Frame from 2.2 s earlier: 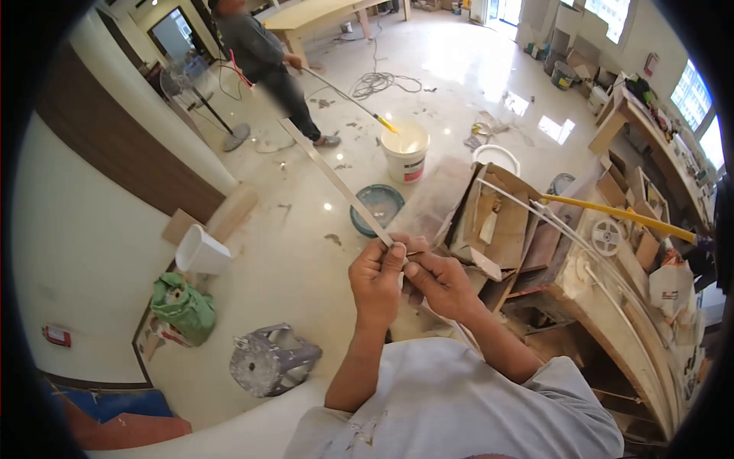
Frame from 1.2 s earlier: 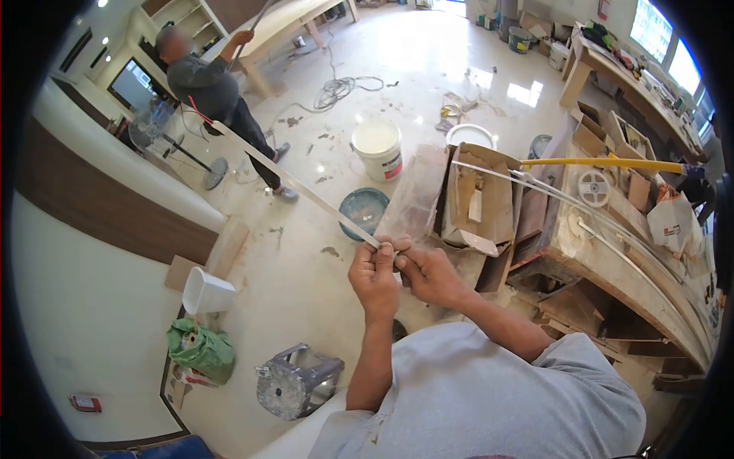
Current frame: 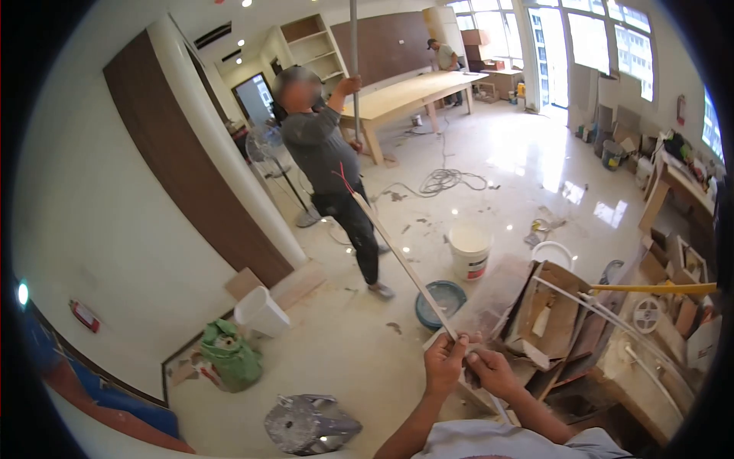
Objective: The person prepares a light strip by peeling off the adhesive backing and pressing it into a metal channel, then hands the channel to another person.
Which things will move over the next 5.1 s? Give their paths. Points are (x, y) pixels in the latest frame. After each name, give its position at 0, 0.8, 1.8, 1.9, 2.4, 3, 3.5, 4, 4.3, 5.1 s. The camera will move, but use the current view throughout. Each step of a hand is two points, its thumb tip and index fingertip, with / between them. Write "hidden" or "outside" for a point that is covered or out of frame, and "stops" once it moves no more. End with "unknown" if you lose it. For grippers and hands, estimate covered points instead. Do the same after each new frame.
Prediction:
long metal channel with light strip: (451, 332) (444, 341) (434, 334) (435, 332) (433, 329) (432, 312) (440, 321) (433, 330) (428, 326) (402, 327)
left hand: (464, 335)/(466, 333) (457, 343)/(461, 341) (446, 335)/(449, 334) (448, 332)/(450, 333) (443, 328)/(448, 328) (439, 318)/(447, 324) (447, 328)/(452, 328) (439, 336)/(443, 333) (434, 331)/(438, 328) (405, 330)/(410, 328)
right hand: (470, 352)/(467, 367) (472, 370)/(468, 379) (464, 364)/(462, 378) (463, 361)/(460, 373) (456, 355)/(454, 366) (458, 347)/(452, 357) (468, 363)/(463, 374) (459, 365)/(454, 378) (463, 373)/(462, 383) (436, 362)/(434, 372)

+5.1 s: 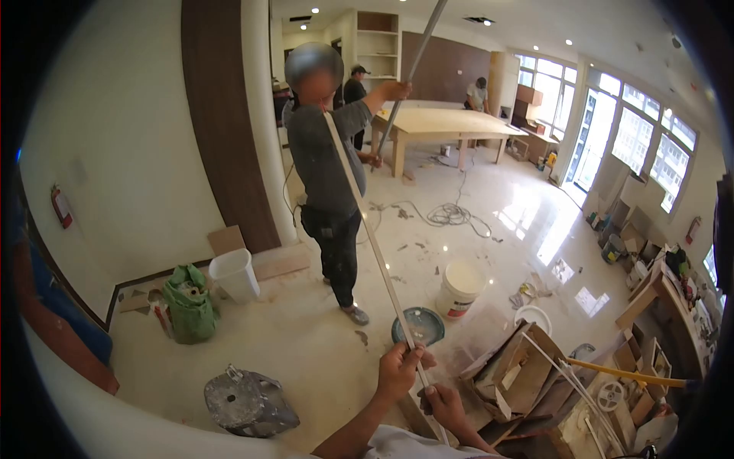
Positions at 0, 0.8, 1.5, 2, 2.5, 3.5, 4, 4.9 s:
long metal channel with light strip: (409, 341) (375, 338) (349, 335) (353, 320) (351, 327) (360, 360) (361, 367) (398, 381)
left hand: (419, 345)/(422, 343) (384, 342)/(385, 338) (361, 338)/(361, 336) (355, 320)/(357, 312) (359, 329)/(359, 327) (337, 303)/(350, 298) (334, 283)/(350, 281) (372, 314)/(395, 305)
right hand: (429, 384)/(421, 393) (392, 362)/(385, 371) (368, 352)/(363, 361) (369, 338)/(361, 348) (369, 348)/(362, 348) (375, 375)/(363, 391) (378, 377)/(365, 399) (412, 387)/(392, 407)

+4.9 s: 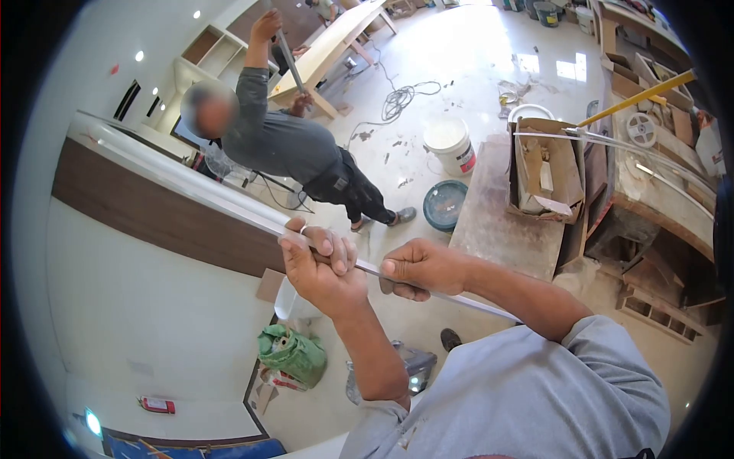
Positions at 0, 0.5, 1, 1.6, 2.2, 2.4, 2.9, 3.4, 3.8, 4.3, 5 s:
long metal channel with light strip: (360, 265) (329, 266) (316, 273) (340, 274) (338, 279) (328, 281) (324, 290) (383, 300) (389, 277) (315, 257) (253, 201)
left hand: (279, 238)/(298, 218) (237, 241)/(259, 223) (228, 257)/(248, 242) (284, 256)/(285, 240) (340, 279)/(334, 267) (282, 269)/(280, 258) (199, 239)/(207, 239) (266, 244)/(272, 247) (324, 241)/(330, 246) (277, 234)/(283, 234) (223, 192)/(238, 189)
right hand: (381, 260)/(391, 289) (357, 268)/(370, 294) (339, 270)/(358, 296) (374, 286)/(385, 288) (390, 291)/(388, 285) (393, 291)/(389, 289) (414, 311)/(422, 319) (463, 328)/(469, 341) (459, 306)/(462, 319) (372, 287)/(376, 300) (297, 215)/(299, 227)

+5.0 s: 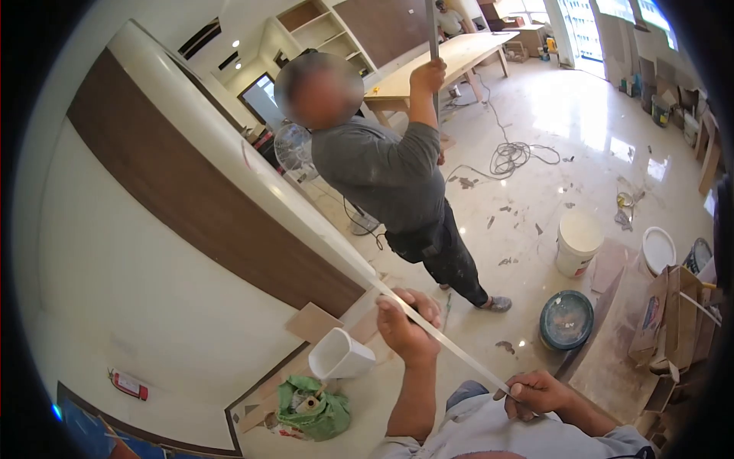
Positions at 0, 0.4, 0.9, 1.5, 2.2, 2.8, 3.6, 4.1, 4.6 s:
long metal channel with light strip: (436, 334) (366, 279) (312, 242) (307, 230) (330, 233) (365, 231) (392, 246) (409, 247) (433, 262)
left hand: (378, 302)/(407, 298) (302, 246)/(337, 242) (288, 235)/(320, 230) (302, 239)/(331, 231) (316, 248)/(336, 234) (334, 217)/(363, 219) (352, 220)/(378, 225) (408, 244)/(422, 241) (441, 260)/(446, 261)
right hand: (514, 386)/(499, 397) (438, 341)/(426, 318) (333, 283)/(328, 249) (263, 205)/(260, 185) (266, 214)/(271, 199) (452, 302)/(446, 306) (490, 337)/(488, 341) (493, 327)/(492, 330) (494, 325)/(495, 328)

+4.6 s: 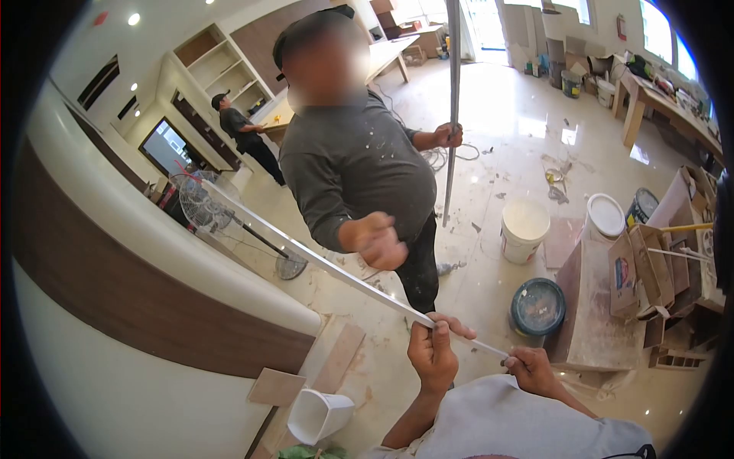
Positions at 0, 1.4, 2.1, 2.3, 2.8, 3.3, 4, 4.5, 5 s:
long metal channel with light strip: (419, 318) (575, 409) (501, 387) (500, 393) (502, 397) (509, 395) (574, 398) (609, 402) (640, 382)
left hand: (442, 320)/(447, 317) (467, 366)/(458, 361) (487, 381)/(474, 382) (485, 387)/(473, 388) (488, 392)/(478, 391) (470, 384)/(460, 382) (502, 388)/(500, 392) (533, 397)/(529, 402) (587, 375)/(582, 383)
right hand: (508, 359)/(508, 361) (605, 418)/(603, 423) (496, 386)/(489, 386) (493, 389)/(488, 389) (505, 393)/(499, 393) (520, 394)/(515, 392) (582, 400)/(574, 396) (614, 398)/(609, 395) (646, 379)/(640, 377)

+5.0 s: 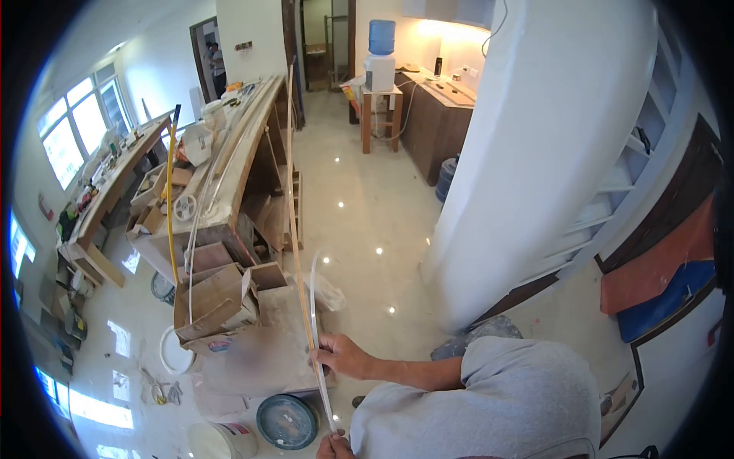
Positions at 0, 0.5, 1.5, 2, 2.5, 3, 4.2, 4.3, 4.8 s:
long metal channel with light strip: (317, 353) (297, 381) outside outside outside outside hidden hidden hidden
left hand: (334, 438)/(343, 434) (307, 446)/(315, 444) outside outside outside outside unknown
right hand: (310, 350)/(311, 354) (298, 343)/(300, 338) (249, 444)/(237, 449) outside outside outside unknown

